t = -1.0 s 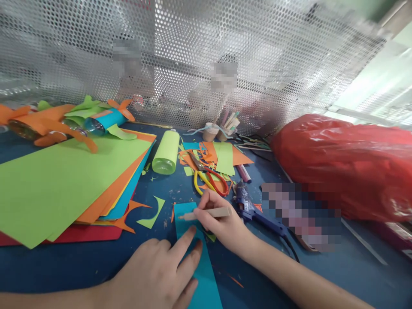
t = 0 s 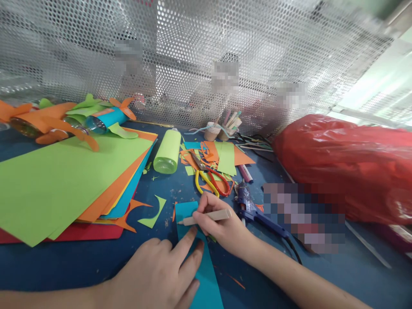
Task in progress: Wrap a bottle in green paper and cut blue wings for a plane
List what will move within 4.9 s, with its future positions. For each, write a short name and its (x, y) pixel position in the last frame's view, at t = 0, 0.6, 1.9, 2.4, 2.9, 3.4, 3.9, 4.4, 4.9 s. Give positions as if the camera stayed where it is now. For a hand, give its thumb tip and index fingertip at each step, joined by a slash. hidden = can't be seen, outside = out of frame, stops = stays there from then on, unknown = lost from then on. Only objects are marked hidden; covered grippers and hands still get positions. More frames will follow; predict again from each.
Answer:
blue paper strip: (205, 260) (205, 260) (205, 260) (205, 260) (205, 260) (198, 256) (194, 246) stops
beige marker pen: (206, 217) (207, 213) (225, 212) (226, 213) (211, 221) (230, 206) (229, 215) (229, 215) (217, 213)
clear pen cap: hidden hidden hidden hidden hidden hidden (174, 204) (182, 210) (184, 214)
left hand: (189, 276)/(201, 247) (190, 274)/(201, 246) (189, 275)/(201, 247) (189, 275)/(201, 247) (190, 276)/(203, 245) (187, 254)/(202, 231) (174, 202)/(184, 198) (183, 212)/(186, 204) (185, 216)/(193, 212)
right hand: (192, 212)/(203, 216) (194, 207)/(203, 212) (211, 208)/(221, 212) (214, 208)/(224, 212) (197, 211)/(207, 216) (219, 191)/(223, 200) (223, 198)/(225, 210) (225, 197)/(231, 212) (217, 197)/(222, 208)

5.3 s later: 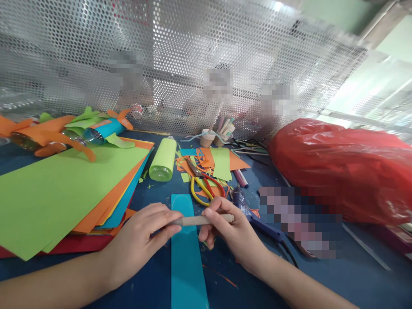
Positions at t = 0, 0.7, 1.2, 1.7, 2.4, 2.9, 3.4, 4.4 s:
blue paper strip: (187, 253) (187, 253) (183, 250) (178, 249) (179, 204) (188, 206) (184, 206) (183, 205)
beige marker pen: (204, 220) (224, 183) hidden hidden (237, 180) stops
clear pen cap: (177, 222) (216, 167) hidden hidden hidden hidden hidden hidden
scissors with red and yellow handles: (203, 182) (203, 182) (201, 183) (205, 178) (211, 189) (217, 203) stops
left hand: (179, 222)/(183, 220) (178, 217)/(175, 192) (179, 235)/(176, 196) (175, 228)/(184, 183) (196, 174)/(186, 150) (201, 165)/(203, 165) (201, 167)/(201, 167) (199, 168)/(195, 174)
right hand: (203, 207)/(210, 216) (219, 190)/(214, 185) (208, 185)/(214, 184) (204, 182)/(208, 184) unknown

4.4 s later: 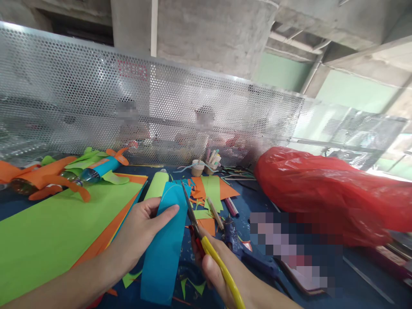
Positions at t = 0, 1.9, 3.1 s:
blue paper strip: (164, 243) (174, 246) (159, 241)
scissors with red and yellow handles: (202, 239) (202, 237) (204, 230)
left hand: (182, 205)/(180, 210) (184, 208)/(186, 211) (179, 208)/(173, 216)
right hand: (203, 257)/(192, 254) (203, 250)/(197, 260) (200, 237)/(201, 253)

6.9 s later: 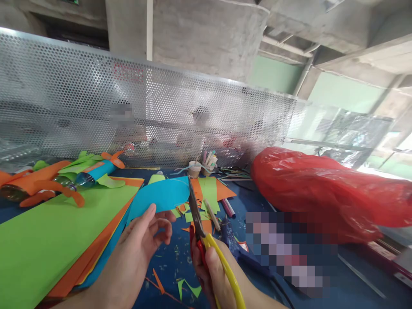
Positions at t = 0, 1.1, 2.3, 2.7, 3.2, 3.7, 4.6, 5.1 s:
blue paper strip: (158, 197) (148, 197) (150, 199) (149, 198) (150, 197) (152, 194) (155, 191) (157, 193)
scissors with red and yellow handles: (202, 238) (194, 243) stops
left hand: (158, 203)/(167, 213) (168, 200)/(169, 201) (166, 202)/(170, 203) (166, 202)/(170, 204) (166, 200)/(170, 204) (162, 194)/(166, 197) (166, 195)/(165, 190) (169, 200)/(167, 197)
right hand: (205, 245)/(192, 259) (198, 265)/(190, 271) (201, 258)/(193, 267) (202, 258)/(195, 264) (202, 257)/(199, 267) (201, 259)/(199, 268) (198, 259)/(192, 276) (198, 261)/(192, 272)

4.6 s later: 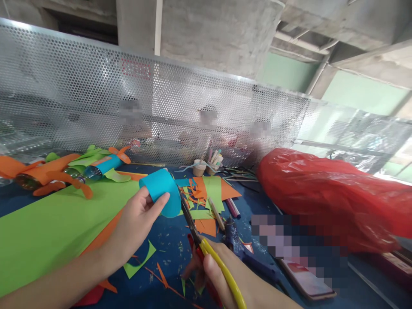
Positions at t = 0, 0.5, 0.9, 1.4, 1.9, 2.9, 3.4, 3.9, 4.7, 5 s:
blue paper strip: (162, 187) (164, 189) (164, 189) (164, 190) (165, 190) (168, 201) (154, 272) (172, 220) (180, 243) (183, 244)
scissors with red and yellow handles: (200, 241) (201, 241) (202, 241) (201, 240) (202, 237) (219, 228) (216, 234) (213, 236) (206, 242) (206, 241)
left hand: (173, 192)/(171, 187) (176, 197)/(174, 194) (176, 197)/(176, 191) (176, 195)/(173, 194) (178, 194)/(176, 187) (164, 180)/(164, 175) (189, 234)/(188, 250) (177, 193)/(179, 193) (186, 205)/(184, 205) (185, 205)/(184, 212)
right hand: (205, 257)/(197, 274) (206, 260)/(197, 270) (205, 257)/(199, 265) (205, 257)/(201, 264) (203, 249)/(201, 264) (199, 241)/(207, 234) (196, 246)/(199, 242) unknown

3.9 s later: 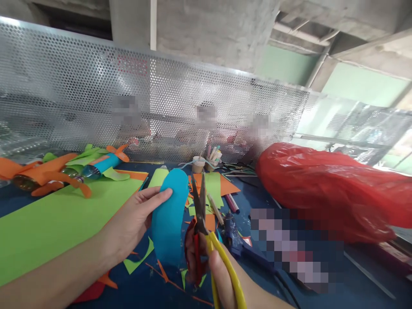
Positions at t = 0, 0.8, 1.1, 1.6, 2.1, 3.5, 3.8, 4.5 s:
blue paper strip: (170, 216) (178, 239) (181, 239) (182, 241) (173, 216) (176, 247) (176, 248) (169, 244)
scissors with red and yellow handles: (211, 231) (204, 236) (204, 236) (203, 235) (214, 227) (229, 223) (224, 225) (205, 239)
left hand: (175, 189)/(177, 189) (183, 201)/(182, 201) (182, 201)/(182, 208) (181, 200)/(180, 212) (174, 194)/(174, 194) (184, 228)/(184, 225) (188, 215)/(187, 224) (180, 196)/(184, 202)

